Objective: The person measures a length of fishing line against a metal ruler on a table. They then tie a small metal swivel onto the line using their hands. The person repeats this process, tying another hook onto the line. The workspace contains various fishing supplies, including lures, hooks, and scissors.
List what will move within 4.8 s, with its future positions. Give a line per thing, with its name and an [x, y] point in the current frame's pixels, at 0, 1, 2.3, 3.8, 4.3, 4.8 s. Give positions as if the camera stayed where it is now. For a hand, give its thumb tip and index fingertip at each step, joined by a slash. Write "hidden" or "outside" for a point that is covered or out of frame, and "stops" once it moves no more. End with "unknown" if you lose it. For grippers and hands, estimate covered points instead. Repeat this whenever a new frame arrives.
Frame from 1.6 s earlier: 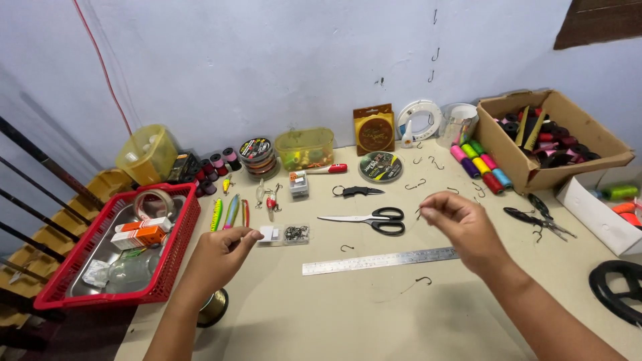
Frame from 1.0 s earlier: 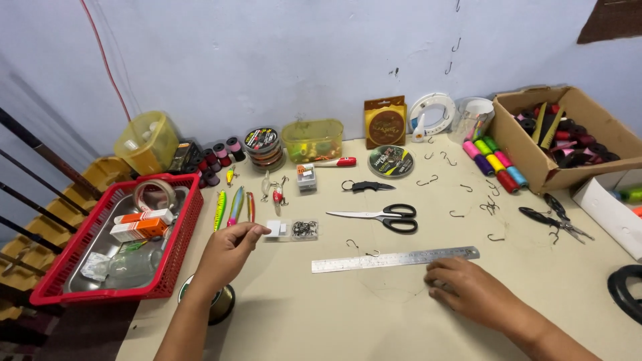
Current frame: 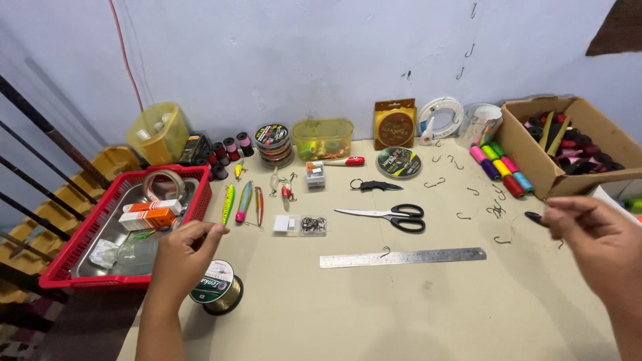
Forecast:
clear fishing line with tied hooks: [386, 241] [441, 253] [476, 279] [419, 261] [416, 266] [417, 250]
left hand: [220, 229]/[228, 232] [29, 263]/[49, 268] [484, 317]/[460, 298] [409, 267]/[413, 271] [406, 272]/[411, 274] [387, 257]/[393, 260]
right hand: [551, 212]/[547, 205] [634, 221]/[622, 212] [594, 276]/[586, 267] [419, 250]/[414, 250] [417, 254]/[416, 259] [429, 228]/[430, 233]

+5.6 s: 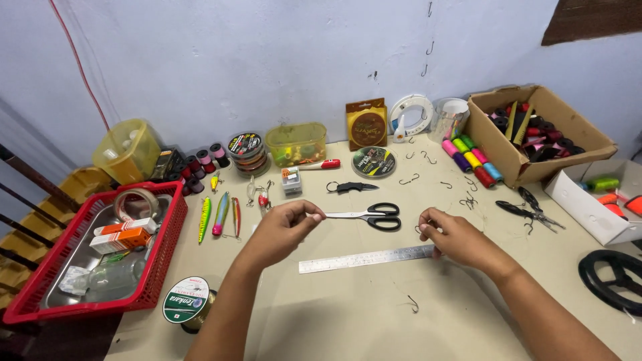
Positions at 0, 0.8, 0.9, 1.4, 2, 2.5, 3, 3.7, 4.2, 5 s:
clear fishing line with tied hooks: [386, 236] [397, 254] [394, 256] [393, 253] [396, 263] [416, 260] [419, 257] [394, 288] [374, 267] [342, 243]
left hand: [316, 219]/[321, 217] [193, 197]/[202, 200] [188, 202]/[198, 206] [165, 235]/[175, 236] [101, 278]/[95, 241] [425, 280]/[416, 231] [381, 253]/[385, 252] [334, 288]/[335, 290] [304, 271]/[306, 277] [256, 237]/[263, 243]
right hand: [427, 228]/[420, 231] [491, 232]/[484, 225] [499, 239]/[498, 236] [522, 254]/[519, 255] [488, 258]/[481, 259] [426, 255]/[424, 256] [457, 263]/[454, 268] [459, 278]/[457, 290] [443, 251]/[443, 262] [407, 240]/[403, 241]

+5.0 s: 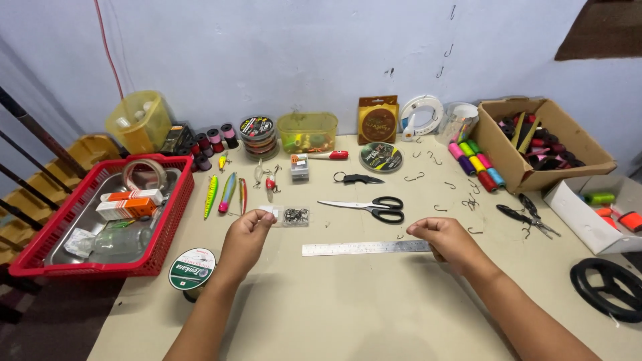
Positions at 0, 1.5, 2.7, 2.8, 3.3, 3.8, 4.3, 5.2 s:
clear fishing line with tied hooks: [351, 229] [358, 231] [359, 214] [365, 219] [364, 217] [367, 224] [366, 203] [349, 192]
left hand: [269, 215]/[275, 222] [238, 234]/[232, 240] [235, 219]/[229, 219] [235, 219]/[230, 220] [238, 219]/[233, 221] [248, 233]/[246, 234] [348, 216]/[351, 201] [344, 194]/[352, 190]
right hand: [413, 231]/[408, 233] [459, 216]/[457, 220] [473, 207]/[471, 200] [477, 207]/[476, 196] [485, 202]/[487, 193] [478, 199]/[478, 190] [385, 195]/[382, 182] [353, 174]/[346, 174]

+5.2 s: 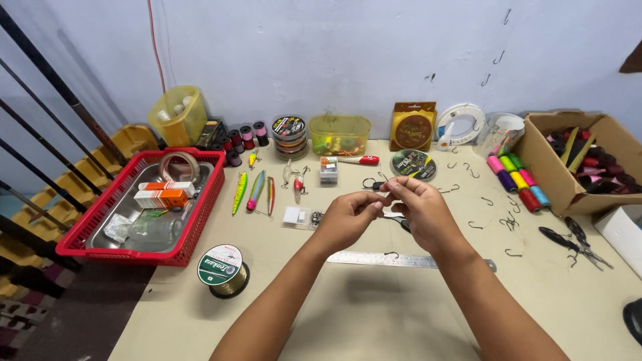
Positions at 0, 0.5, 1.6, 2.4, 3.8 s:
clear fishing line with tied hooks: [385, 203] [387, 205] [383, 192] [395, 189] [392, 222]
left hand: [379, 204]/[388, 200] [380, 203]/[389, 202] [378, 191]/[381, 185] [381, 193]/[375, 187] [382, 224]/[384, 225]
right hand: [390, 184]/[382, 183] [397, 179]/[393, 179] [392, 199]/[389, 193] [412, 177]/[408, 175] [403, 233]/[398, 221]

